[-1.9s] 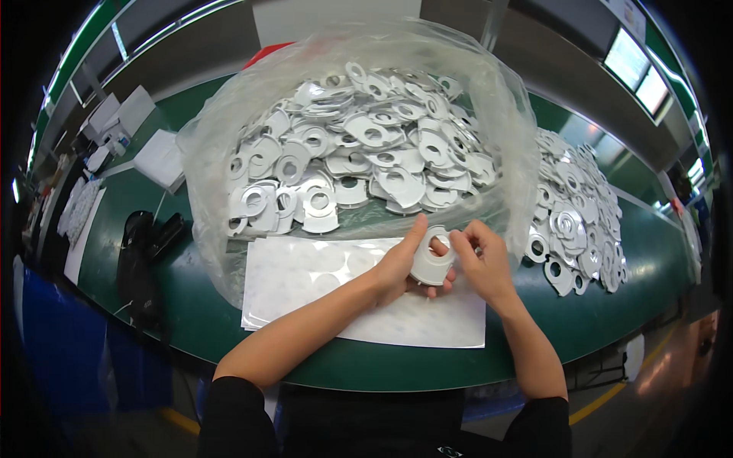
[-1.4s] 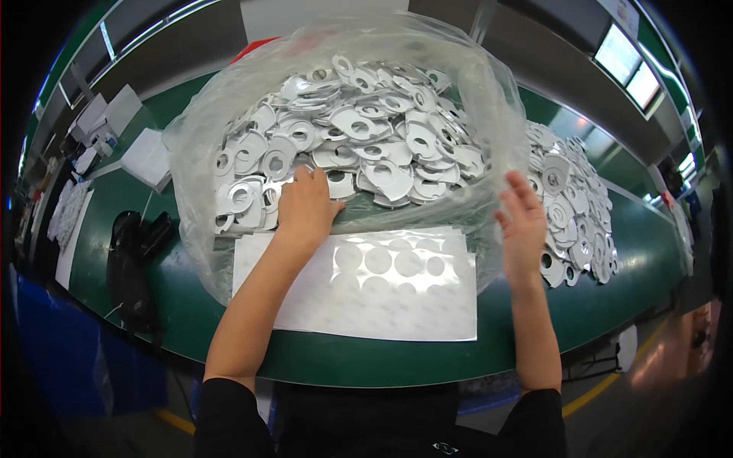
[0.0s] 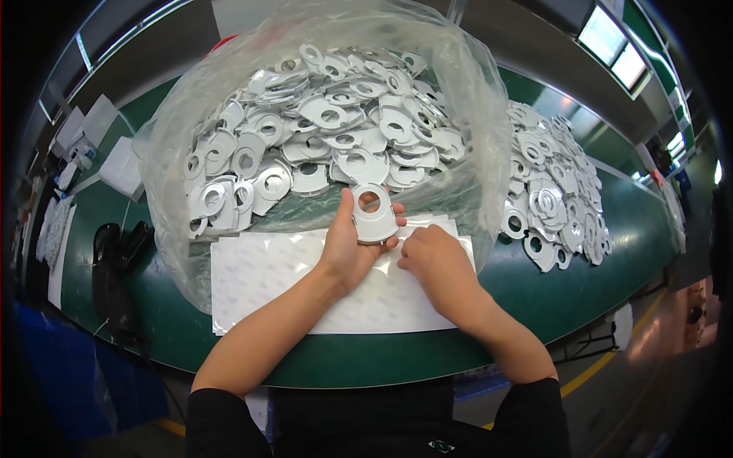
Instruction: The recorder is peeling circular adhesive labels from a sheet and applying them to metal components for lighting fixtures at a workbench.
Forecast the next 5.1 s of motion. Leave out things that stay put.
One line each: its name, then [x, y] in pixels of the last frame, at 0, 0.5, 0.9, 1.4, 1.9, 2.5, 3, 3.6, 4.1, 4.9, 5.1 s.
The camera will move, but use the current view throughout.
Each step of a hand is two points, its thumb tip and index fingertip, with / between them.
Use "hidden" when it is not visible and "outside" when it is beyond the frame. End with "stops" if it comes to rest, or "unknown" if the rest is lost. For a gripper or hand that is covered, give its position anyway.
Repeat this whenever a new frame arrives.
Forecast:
white metal plate with round hole: [373, 214] [379, 216] [388, 224] [389, 226] [388, 224] [388, 224] [387, 223] [401, 236] [399, 233] [544, 160] hidden
clear circular adhesive label: [393, 263] [399, 253] [389, 212] [390, 213] [389, 213] [388, 212] [387, 211] [403, 225] [400, 222] hidden hidden
left hand: [344, 189]/[387, 192] [347, 188]/[392, 197] [358, 191]/[406, 214] [359, 191]/[407, 217] [357, 191]/[407, 216] [354, 190]/[400, 215] [354, 192]/[399, 214] [370, 201]/[418, 235] [366, 193]/[409, 231] [331, 114]/[320, 95] [318, 111]/[298, 76]
right hand: [405, 265]/[410, 256] [409, 268]/[418, 250] [412, 216]/[418, 200] [410, 217]/[418, 204] unknown

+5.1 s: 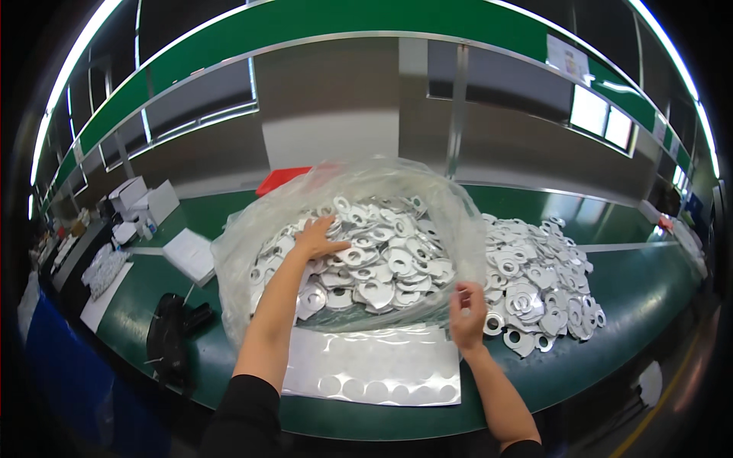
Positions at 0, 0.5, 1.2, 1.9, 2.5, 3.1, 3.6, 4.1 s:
white metal plate with round hole: hidden [346, 255] [338, 271] [348, 290] [376, 326] [382, 333] stops
clear circular adhesive label: hidden hidden hidden hidden [372, 379] [385, 323] stops
left hand: [346, 248]/[332, 218] [350, 266]/[347, 244] [339, 280]/[336, 266] [343, 268]/[350, 277] [368, 311]/[384, 318] [363, 310]/[398, 327] stops
right hand: [454, 295]/[457, 286] [406, 322]/[410, 315] [398, 321]/[402, 320] [388, 388]/[383, 371] [386, 391]/[384, 380] [401, 322]/[408, 316] unknown

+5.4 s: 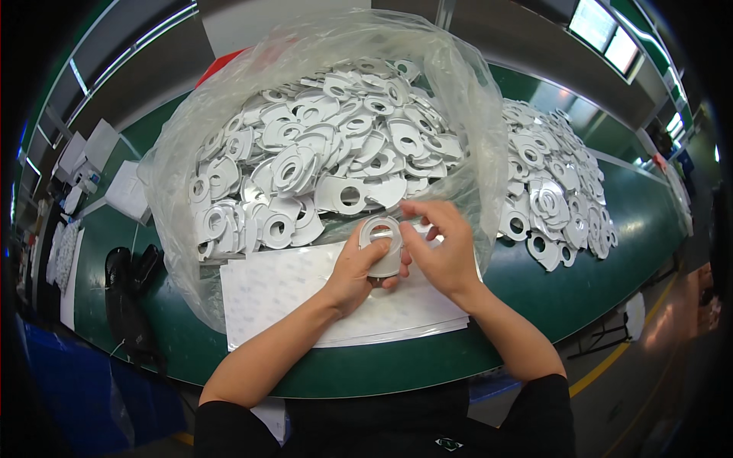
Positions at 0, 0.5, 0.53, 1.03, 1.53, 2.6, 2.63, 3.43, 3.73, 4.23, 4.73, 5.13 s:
white metal plate with round hole: hidden hidden hidden hidden hidden [277, 189] [287, 195] [376, 227] [378, 235] stops
clear circular adhesive label: hidden hidden hidden hidden hidden hidden hidden [378, 296] [411, 216] [383, 225] stops
left hand: [385, 239]/[392, 225] [374, 225]/[403, 226] [368, 223]/[404, 225] [353, 212]/[400, 222] [365, 211]/[410, 228] [265, 148]/[269, 166] [279, 151]/[283, 168] [374, 217]/[385, 207] [344, 205]/[396, 215] [352, 207]/[403, 225] stops
right hand: [408, 230]/[408, 211] [404, 228]/[407, 231] [404, 228]/[409, 232] [394, 250]/[419, 236] [406, 228]/[414, 232] [396, 301]/[392, 277] [395, 301]/[393, 278] [398, 307]/[394, 293] [427, 224]/[435, 205] [402, 230]/[409, 219] stops

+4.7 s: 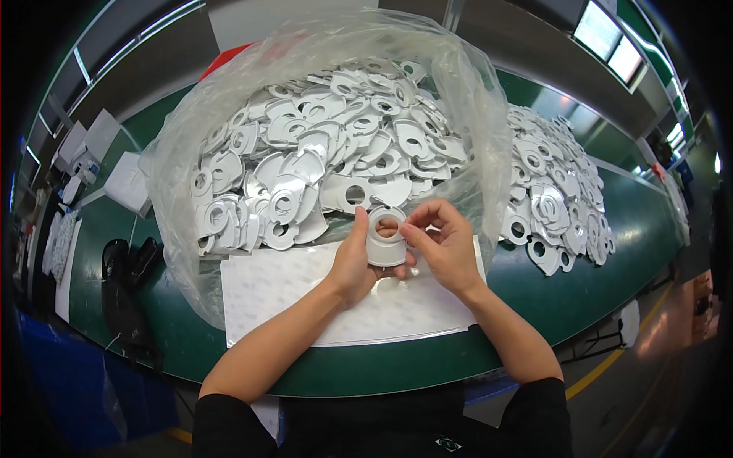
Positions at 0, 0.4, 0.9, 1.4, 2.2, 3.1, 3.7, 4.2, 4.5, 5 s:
white metal plate with round hole: [386, 237] [386, 237] [387, 240] [383, 236] [397, 250] [394, 251] hidden hidden hidden hidden
white metal plate with round hole: hidden hidden hidden hidden hidden hidden [286, 191] [301, 175] [369, 209] [366, 219]
clear circular adhesive label: [387, 226] [386, 225] [386, 226] [381, 225] [400, 239] [397, 239] hidden hidden hidden hidden
left hand: [357, 206]/[406, 228] [355, 205]/[404, 228] [377, 213]/[404, 232] [383, 225]/[390, 218] [373, 216]/[407, 218] [360, 206]/[404, 216] [296, 202]/[269, 192] [291, 198]/[279, 182] [351, 187]/[351, 194] [334, 201]/[367, 208]
right hand: [405, 228]/[412, 222] [404, 229]/[411, 224] [403, 234]/[411, 226] [418, 230]/[412, 211] [410, 225]/[420, 236] [413, 236]/[421, 236] [493, 179]/[488, 171] [392, 277]/[397, 254] [394, 274]/[398, 250] [398, 280]/[397, 267]

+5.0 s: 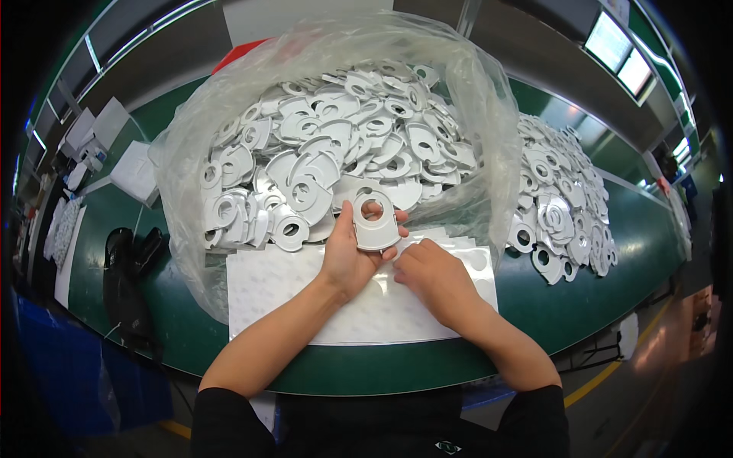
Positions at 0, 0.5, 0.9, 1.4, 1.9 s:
white metal plate with round hole: [374, 220] [391, 235] stops
clear circular adhesive label: [388, 276] [409, 238] [398, 228] stops
left hand: [343, 201]/[376, 210] [361, 204]/[409, 223] stops
right hand: [403, 282]/[403, 269] [430, 244]/[437, 234] [419, 230]/[427, 223] stops

